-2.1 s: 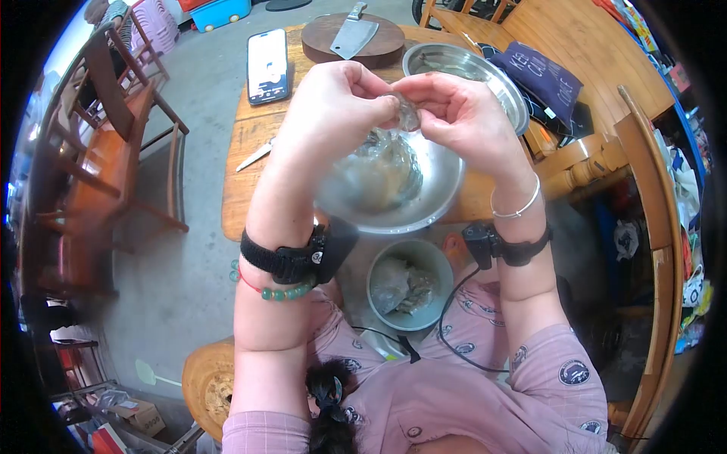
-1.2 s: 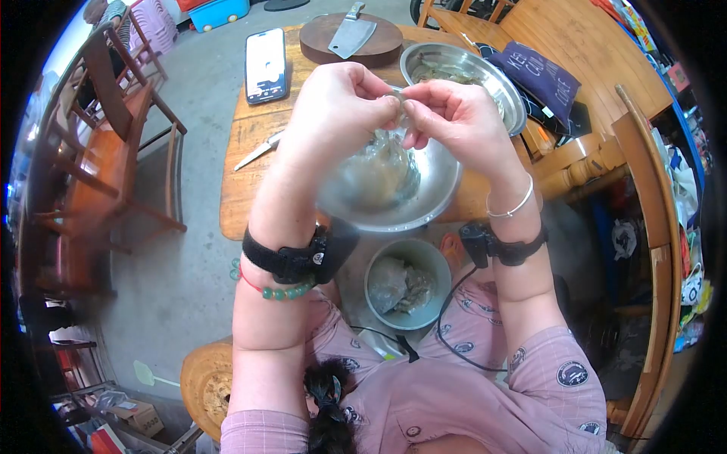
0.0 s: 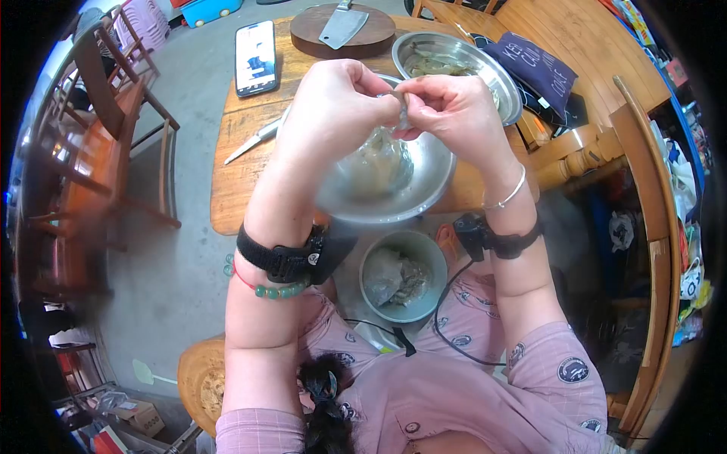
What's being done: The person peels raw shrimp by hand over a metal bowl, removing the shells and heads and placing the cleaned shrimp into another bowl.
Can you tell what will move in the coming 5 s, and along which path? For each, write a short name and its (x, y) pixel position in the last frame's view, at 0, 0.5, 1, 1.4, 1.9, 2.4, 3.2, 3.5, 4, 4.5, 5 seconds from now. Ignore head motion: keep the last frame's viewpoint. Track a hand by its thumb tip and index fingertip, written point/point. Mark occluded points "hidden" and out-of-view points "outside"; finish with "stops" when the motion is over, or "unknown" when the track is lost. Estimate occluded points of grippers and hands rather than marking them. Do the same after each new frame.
raw grey shrimp: (401, 108) (406, 95) (404, 95) (408, 99) (408, 96) (400, 86) (405, 88) (405, 91) (404, 92) (426, 104) (430, 90)
left hand: (388, 103)/(380, 95) (395, 85)/(388, 74) (394, 87)/(383, 76) (396, 89)/(385, 78) (398, 87)/(386, 77) (391, 72)/(378, 68) (400, 87)/(388, 81) (400, 89)/(388, 82) (396, 84)/(387, 78) (417, 101)/(408, 85) (421, 85)/(415, 70)
right hand: (403, 98)/(393, 98) (418, 79)/(399, 77) (412, 85)/(398, 79) (409, 95)/(399, 83) (411, 92)/(401, 80) (403, 104)/(398, 70) (413, 95)/(413, 81) (414, 94)/(412, 84) (413, 86)/(405, 80) (435, 83)/(421, 87) (448, 74)/(431, 80)

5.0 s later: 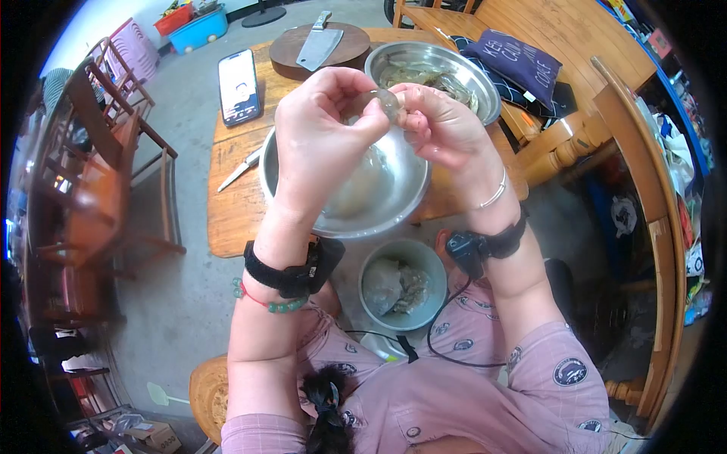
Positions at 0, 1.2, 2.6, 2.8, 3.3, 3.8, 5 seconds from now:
raw grey shrimp: (389, 104) (366, 103) (378, 84) (376, 87) (373, 87) (369, 91) (381, 102)
left hand: (378, 101)/(371, 87) (370, 107)/(360, 94) (365, 84)/(362, 66) (361, 87)/(360, 78) (360, 87)/(361, 82) (353, 83)/(359, 81) (374, 92)/(373, 91)
right hand: (405, 85)/(390, 94) (378, 107)/(372, 111) (390, 99)/(374, 112) (385, 97)/(373, 78) (414, 65)/(400, 83) (381, 98)/(367, 76) (389, 92)/(379, 81)

